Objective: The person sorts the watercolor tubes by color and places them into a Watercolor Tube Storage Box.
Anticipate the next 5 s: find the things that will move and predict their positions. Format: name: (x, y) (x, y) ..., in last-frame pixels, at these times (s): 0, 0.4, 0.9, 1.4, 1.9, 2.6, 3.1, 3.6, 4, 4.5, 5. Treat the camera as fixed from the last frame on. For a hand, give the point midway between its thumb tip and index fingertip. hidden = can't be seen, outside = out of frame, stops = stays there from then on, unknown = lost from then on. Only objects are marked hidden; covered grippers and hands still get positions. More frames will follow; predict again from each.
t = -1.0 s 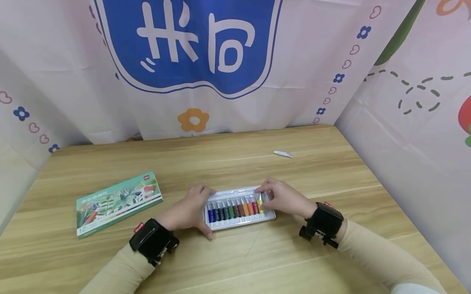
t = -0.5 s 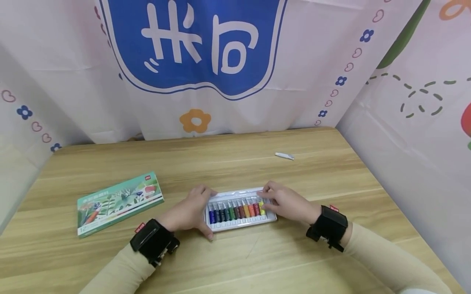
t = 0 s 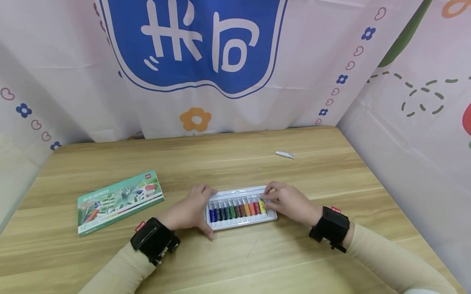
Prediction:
white paint tube: (285, 154) (285, 154) (285, 154) (285, 154) (285, 154) (285, 154) (286, 155) (274, 163) (268, 188) (274, 200) (269, 204)
right hand: (255, 203) (254, 204) (253, 207) (256, 201) (267, 176) (276, 154) (280, 156) (270, 163) (267, 183) (268, 192) (260, 195)

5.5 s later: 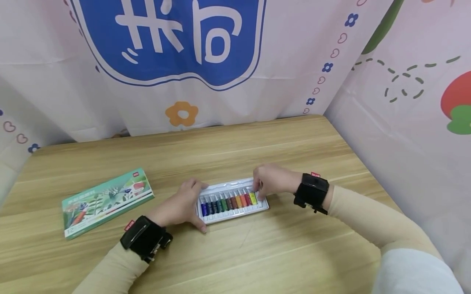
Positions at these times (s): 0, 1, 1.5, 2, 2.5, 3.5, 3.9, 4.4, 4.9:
white plastic tray of paint tubes: (232, 201) (232, 201) (235, 204) (232, 203) (233, 202) (248, 203) (253, 205) (259, 207) (245, 200)
green illustrated watercolor box: (107, 203) (107, 203) (107, 203) (107, 203) (107, 203) (114, 195) (162, 176) (184, 171) (181, 172)
white paint tube: (259, 197) (259, 200) (253, 219) (239, 228) (238, 227) (260, 227) (266, 227) (275, 229) (261, 219)
yellow paint tube: (253, 198) (253, 198) (247, 217) (234, 224) (234, 223) (254, 223) (262, 223) (271, 225) (255, 216)
left hand: (201, 206) (202, 206) (211, 185) (203, 195) (208, 199) (129, 187) (166, 177) (178, 171) (155, 172)
right hand: (250, 197) (245, 186) (246, 198) (237, 203) (238, 197) (256, 198) (261, 199) (266, 201) (251, 192)

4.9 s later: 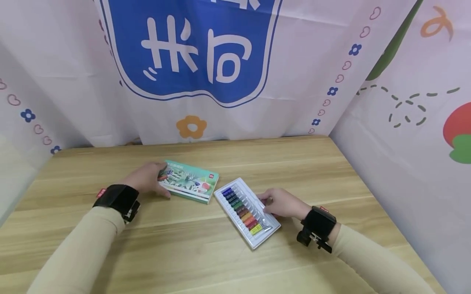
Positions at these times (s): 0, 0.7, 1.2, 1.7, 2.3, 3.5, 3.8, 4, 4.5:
white plastic tray of paint tubes: (247, 212) (239, 211) (237, 211) (237, 213) (233, 212) (221, 204) (207, 195) (200, 189) (198, 189)
white paint tube: (261, 233) (256, 229) (257, 228) (260, 228) (256, 226) (242, 219) (227, 208) (219, 202) (215, 201)
yellow paint tube: (256, 229) (251, 227) (251, 225) (254, 226) (251, 224) (236, 218) (222, 208) (214, 202) (210, 202)
right hand: (253, 205) (244, 201) (241, 201) (241, 202) (239, 199) (240, 206) (226, 199) (220, 195) (215, 192)

